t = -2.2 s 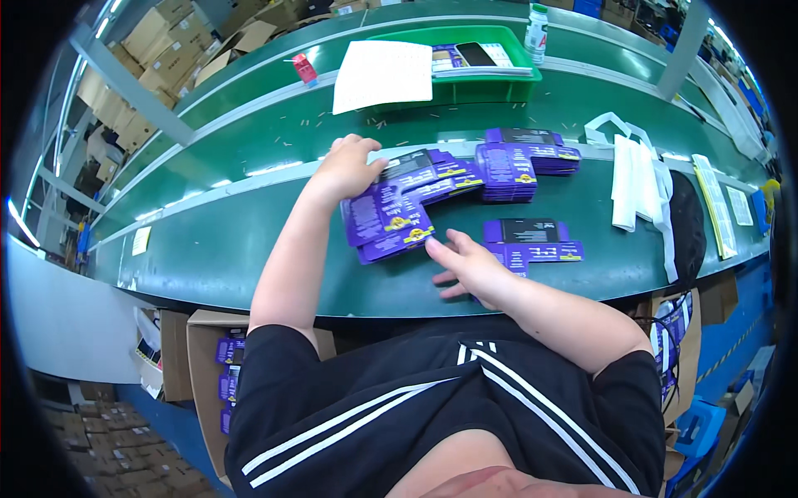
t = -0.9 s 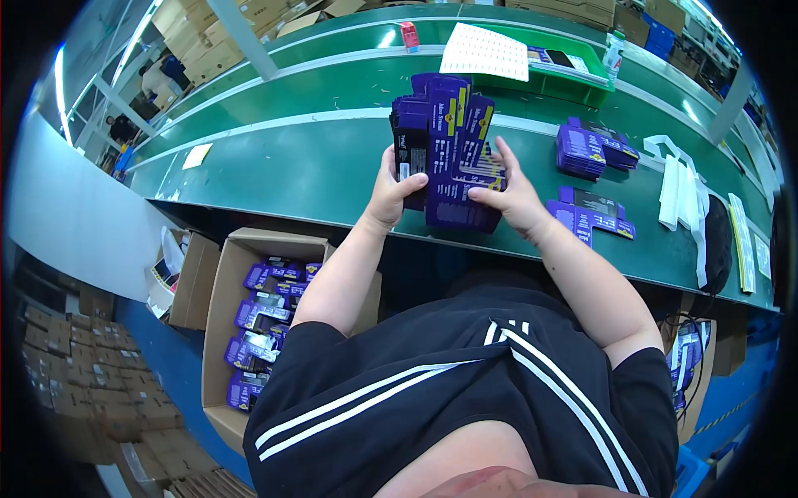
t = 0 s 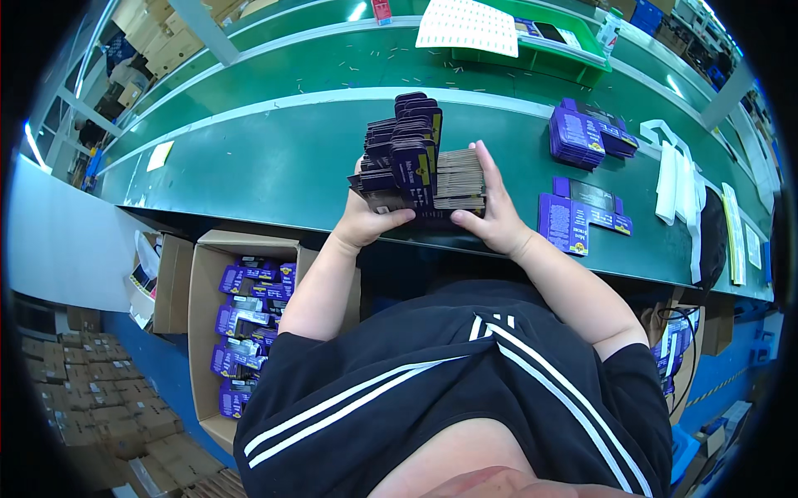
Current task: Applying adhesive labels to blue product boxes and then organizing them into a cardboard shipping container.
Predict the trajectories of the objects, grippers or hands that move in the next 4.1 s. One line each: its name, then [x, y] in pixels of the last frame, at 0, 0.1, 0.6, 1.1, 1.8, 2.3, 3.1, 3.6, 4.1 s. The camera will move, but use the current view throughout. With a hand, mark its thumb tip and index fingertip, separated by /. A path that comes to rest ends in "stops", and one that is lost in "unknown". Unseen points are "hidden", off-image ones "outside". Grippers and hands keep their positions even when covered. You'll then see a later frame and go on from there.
thick stack of flat purple cartons: [418, 174] [417, 175] [410, 167] [413, 181] [426, 172] [434, 166] [446, 174] [449, 172] [467, 169]
left hand: [408, 219]/[389, 155] [407, 222]/[388, 160] [408, 224]/[393, 158] [413, 237]/[387, 171] [427, 223]/[389, 156] [442, 233]/[394, 150] [452, 264]/[398, 156] [457, 242]/[397, 162] [464, 230]/[421, 163]
right hand: [451, 212]/[481, 139] [457, 212]/[483, 140] [450, 224]/[448, 170] [467, 220]/[458, 200] [477, 193]/[472, 181] [470, 220]/[470, 200] [488, 227]/[475, 212] [494, 223]/[476, 193] [511, 208]/[493, 141]

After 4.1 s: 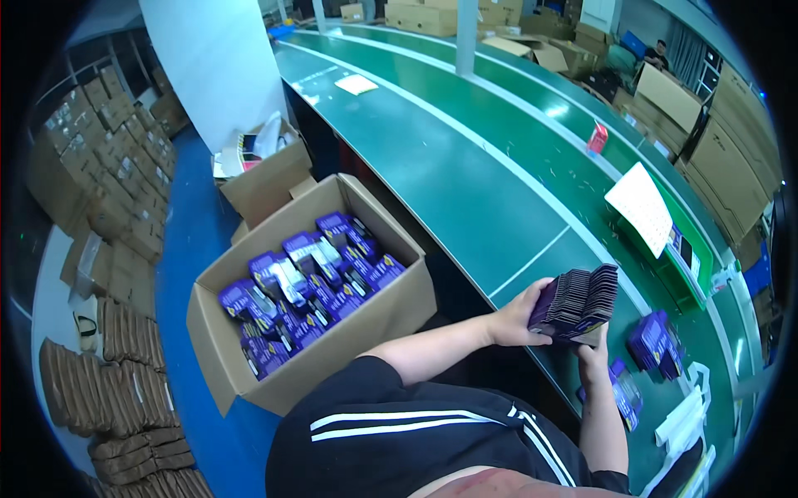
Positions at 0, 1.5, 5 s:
thick stack of flat purple cartons: [575, 306] [350, 321] [407, 299]
left hand: [542, 344]/[556, 279] [353, 352]/[347, 318] [392, 333]/[378, 287]
right hand: [578, 354]/[600, 301] [246, 341]/[205, 317] [148, 276]/[142, 101]

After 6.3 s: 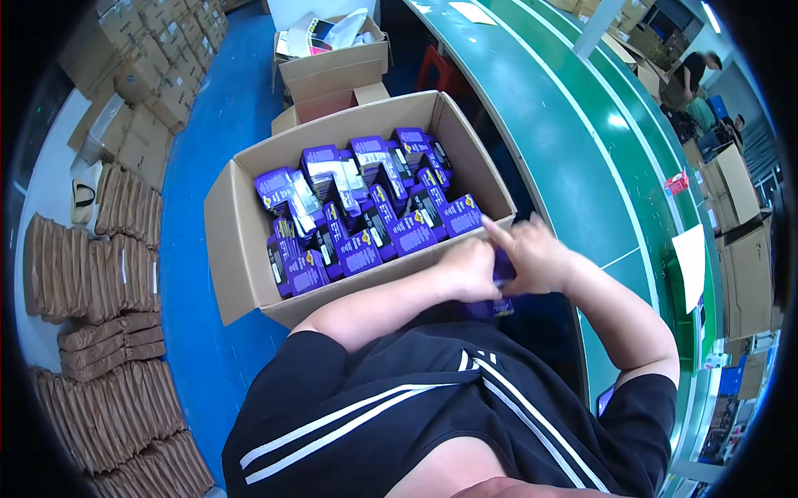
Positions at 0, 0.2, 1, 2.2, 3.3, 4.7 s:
thick stack of flat purple cartons: [499, 276] [470, 188] [449, 199] [454, 199] [458, 187] [286, 221]
left hand: [489, 296]/[483, 263] [459, 205]/[446, 179] [444, 196]/[445, 201] [458, 190]/[458, 192] [452, 183]/[454, 180] [270, 227]/[274, 222]
right hand: [511, 301]/[491, 234] [503, 205]/[533, 133] [466, 189]/[468, 190] [471, 195]/[475, 195] [474, 178]/[477, 174] [455, 222]/[455, 192]

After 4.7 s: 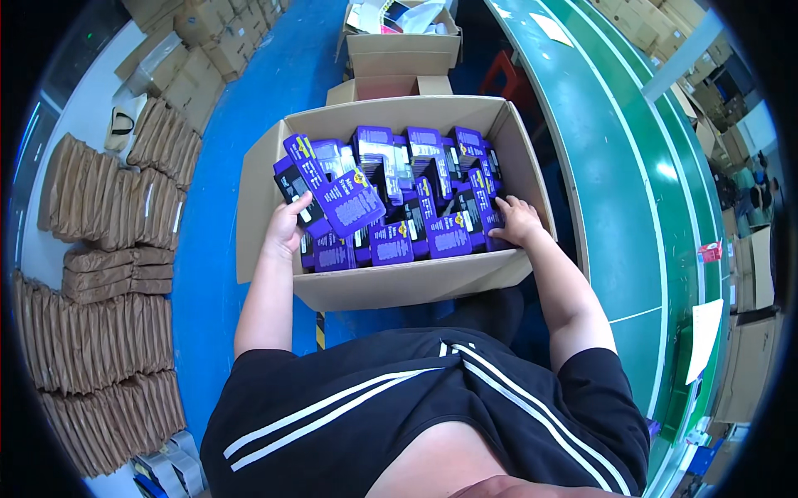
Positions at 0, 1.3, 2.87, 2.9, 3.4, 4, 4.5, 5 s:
thick stack of flat purple cartons: [327, 193] [443, 147] [481, 186] [482, 186] [449, 175] [455, 188] [471, 194] [468, 193]
left hand: [310, 195]/[314, 190] [420, 165]/[427, 123] [480, 208]/[467, 199] [481, 209]/[468, 199] [479, 210]/[465, 201] [480, 211]/[463, 199] [473, 209]/[460, 190] [473, 199]/[456, 182]
right hand: [494, 235]/[501, 205] [471, 154]/[455, 101] [502, 168]/[496, 175] [504, 168]/[497, 176] [459, 180]/[464, 180] [454, 175]/[461, 169] [453, 203]/[450, 191] [495, 312]/[492, 296]

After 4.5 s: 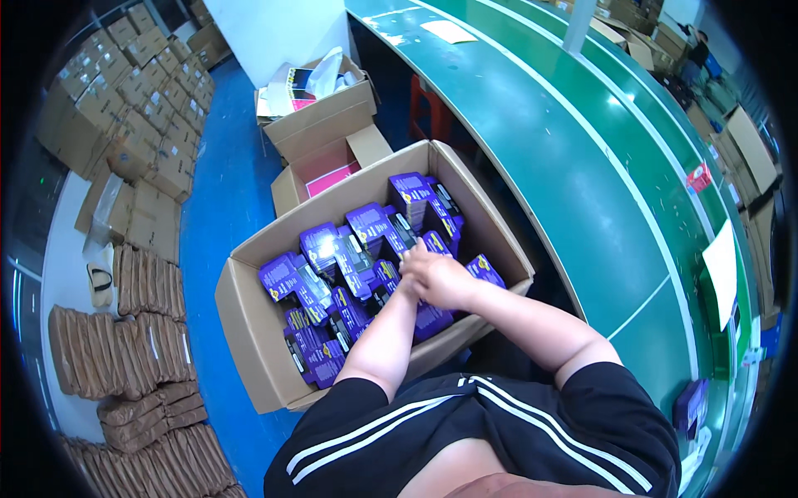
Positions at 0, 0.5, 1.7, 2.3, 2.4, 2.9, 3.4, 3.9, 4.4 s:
left hand: [443, 260]/[424, 246] [438, 252]/[416, 241] [525, 312]/[524, 273] [352, 339]/[347, 327] [355, 338]/[351, 329] [342, 336]/[339, 328] [354, 331]/[350, 327] [433, 332]/[425, 322] [627, 415]/[644, 402]
right hand: [413, 281]/[406, 269] [487, 382]/[479, 367] [632, 458]/[657, 447] [643, 451]/[663, 441] [646, 450]/[666, 441] [650, 452]/[666, 442] [651, 453]/[667, 443] [635, 458]/[659, 446] [633, 452]/[651, 444]

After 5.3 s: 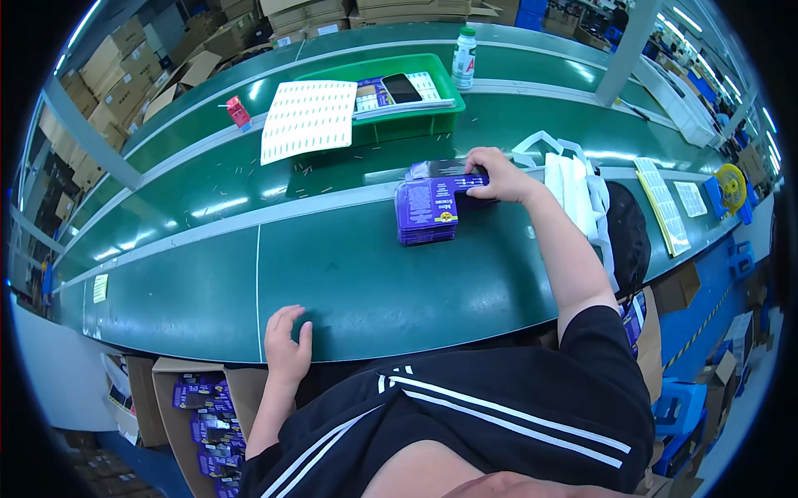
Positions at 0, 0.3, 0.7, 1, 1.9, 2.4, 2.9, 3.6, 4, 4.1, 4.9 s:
thin stack of flat purple cartons: [439, 190] [445, 198] [445, 196] [444, 200] [434, 262] [444, 269] stops
medium stack of flat purple cartons: [431, 227] [431, 227] [436, 223] [434, 224] [435, 286] [445, 292] stops
banded bundle of purple cartons: hidden hidden hidden hidden [609, 347] [609, 347] [608, 346] [607, 345] [607, 345] [608, 346] [620, 363]
left hand: [309, 326]/[304, 311] [327, 284]/[326, 265] [434, 170]/[419, 163] [433, 180]/[419, 180] [405, 226]/[401, 224] [397, 218]/[399, 223] [390, 221]/[393, 221] [390, 222]/[395, 225] [387, 223]/[393, 226] [388, 223]/[394, 225] [395, 230]/[399, 230]
right hand: [473, 193]/[470, 175] [478, 187]/[479, 168] [449, 209]/[454, 202] [438, 216]/[442, 207] [589, 364]/[582, 363] [613, 362]/[609, 367] [616, 357]/[610, 360] [618, 356]/[610, 360] [622, 350]/[609, 356] [621, 351]/[608, 361] [629, 366]/[623, 367]

